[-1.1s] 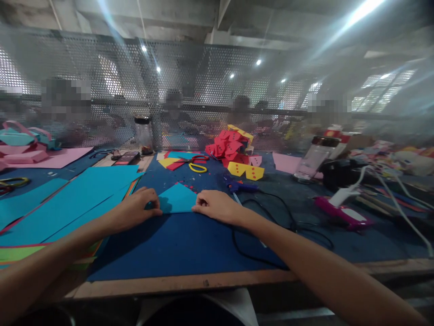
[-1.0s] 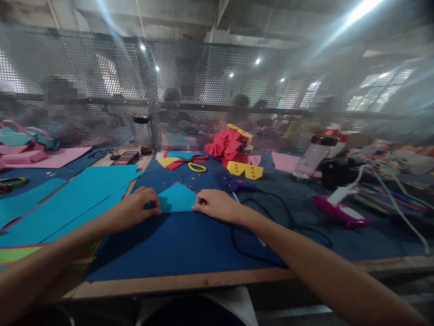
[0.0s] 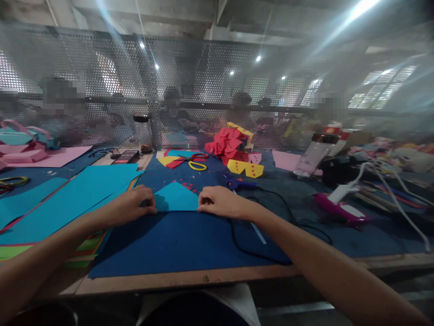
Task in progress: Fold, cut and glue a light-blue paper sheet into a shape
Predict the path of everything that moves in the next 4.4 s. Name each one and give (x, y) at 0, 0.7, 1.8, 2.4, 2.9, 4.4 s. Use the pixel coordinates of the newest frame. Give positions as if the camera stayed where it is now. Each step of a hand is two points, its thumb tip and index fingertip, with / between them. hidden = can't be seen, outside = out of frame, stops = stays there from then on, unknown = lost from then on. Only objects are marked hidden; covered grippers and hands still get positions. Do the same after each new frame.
left hand: (158, 207)/(151, 210) (156, 208)/(150, 209) (155, 209)/(147, 209) (145, 211)/(138, 211) (137, 212)/(130, 212) (175, 206)/(169, 209)

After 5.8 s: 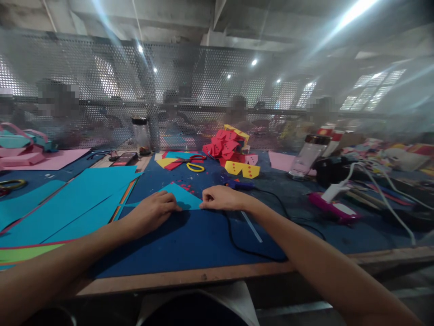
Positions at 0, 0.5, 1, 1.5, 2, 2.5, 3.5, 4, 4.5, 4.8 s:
right hand: (201, 207)/(209, 206) (202, 207)/(208, 206) (205, 208)/(211, 206) (207, 208)/(211, 206) (212, 208)/(208, 205) (197, 202)/(195, 201) (209, 208)/(205, 207) (217, 207)/(205, 208) (199, 199)/(194, 200) (184, 207)/(183, 207)

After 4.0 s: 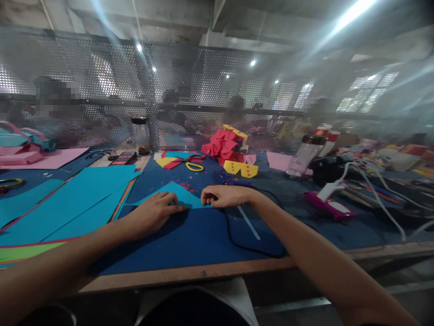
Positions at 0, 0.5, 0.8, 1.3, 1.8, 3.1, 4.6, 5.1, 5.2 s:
left hand: (171, 209)/(188, 210) (169, 209)/(187, 209) (170, 207)/(179, 208) (166, 206)/(170, 209) (161, 206)/(162, 208) (153, 208)/(154, 210) (145, 208)/(140, 211) (138, 210)/(133, 210) (138, 210)/(133, 210)
right hand: (216, 206)/(205, 207) (198, 198)/(194, 199) (184, 206)/(182, 206) stops

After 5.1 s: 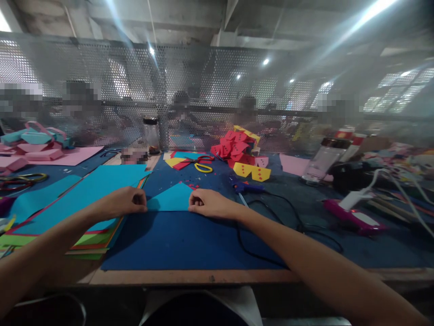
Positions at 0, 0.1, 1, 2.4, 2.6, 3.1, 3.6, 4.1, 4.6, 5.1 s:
left hand: (147, 209)/(143, 209) (147, 209)/(143, 209) (139, 210)/(142, 209) (164, 207)/(161, 208) (162, 208)/(159, 208) (148, 208)/(149, 208) (156, 209)/(156, 208) (166, 208)/(166, 211) stops

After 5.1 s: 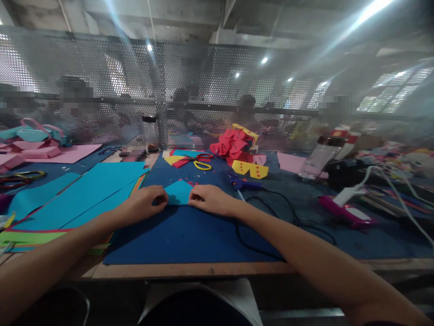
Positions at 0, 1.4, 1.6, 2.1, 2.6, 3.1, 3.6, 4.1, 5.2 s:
left hand: (165, 202)/(165, 205) (152, 203)/(149, 205) (150, 203)/(147, 205) (148, 203)/(145, 205) (147, 203)/(145, 205) (150, 204)/(150, 205) (179, 202)/(176, 205) (177, 201)/(176, 204) (173, 202)/(168, 202)
right hand: (189, 203)/(190, 203) (199, 203)/(200, 205) (201, 204)/(202, 205) (206, 204)/(207, 205) (208, 204)/(208, 204) (208, 204)/(208, 204) (207, 204)/(208, 204) (191, 203)/(194, 203) (189, 204)/(194, 201)

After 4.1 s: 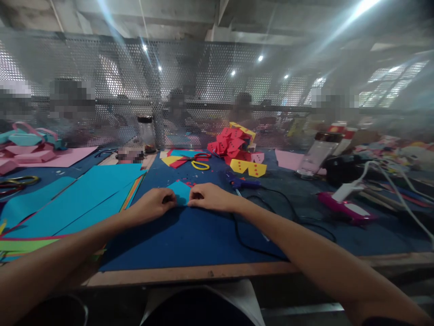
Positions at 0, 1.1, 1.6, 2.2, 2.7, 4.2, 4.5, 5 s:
left hand: (175, 203)/(174, 206) (170, 204)/(166, 205) (167, 206)/(162, 206) (155, 207)/(152, 207) (149, 208)/(146, 207) (138, 209)/(136, 209) (148, 211)/(147, 210) (164, 205)/(160, 203)
right hand: (189, 205)/(192, 204) (188, 206)/(193, 202) (190, 206)/(194, 203) (196, 205)/(200, 204) (201, 206)/(204, 205) (209, 206)/(218, 204) stops

